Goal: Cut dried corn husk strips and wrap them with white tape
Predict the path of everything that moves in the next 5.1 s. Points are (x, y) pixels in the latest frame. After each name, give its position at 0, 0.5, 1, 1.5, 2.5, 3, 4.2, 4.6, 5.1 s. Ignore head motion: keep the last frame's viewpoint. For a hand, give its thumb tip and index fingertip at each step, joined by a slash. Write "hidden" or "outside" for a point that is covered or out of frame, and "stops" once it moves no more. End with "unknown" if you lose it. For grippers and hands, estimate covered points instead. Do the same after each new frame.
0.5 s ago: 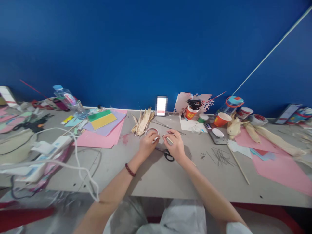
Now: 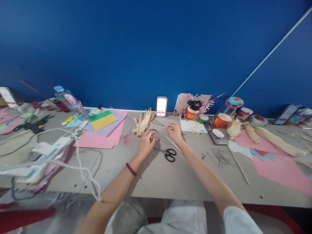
dried corn husk strip: hidden hidden hidden hidden hidden (141, 124) (152, 131) (150, 130) (149, 130)
left hand: (154, 137)/(156, 135) (156, 138)/(156, 138) (155, 138)/(156, 138) (158, 143)/(159, 144) (158, 143)/(160, 144) (157, 142)/(160, 142) (156, 134)/(155, 135) (152, 132)/(149, 134) (151, 132)/(150, 134)
right hand: (166, 127)/(166, 128) (164, 129)/(164, 130) (168, 128)/(166, 129) (154, 124)/(149, 124) (145, 132)/(144, 133) (144, 125)/(144, 126) (180, 146)/(180, 146) (176, 154)/(173, 153) (174, 155)/(173, 154)

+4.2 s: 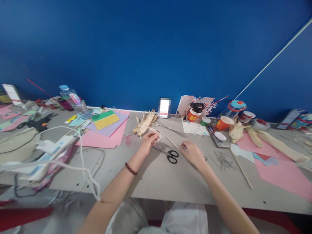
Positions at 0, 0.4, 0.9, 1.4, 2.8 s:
black-handled scissors: (169, 155) (169, 155) (172, 151) (166, 149) (158, 148)
left hand: (158, 135)/(157, 136) (154, 132)/(152, 135) (154, 132)/(153, 134) (155, 132)/(155, 134) (160, 135)/(160, 142)
right hand: (182, 148)/(182, 147) (178, 155)/(175, 154) (176, 156)/(175, 155) (166, 151)/(165, 155) (164, 141)/(161, 140)

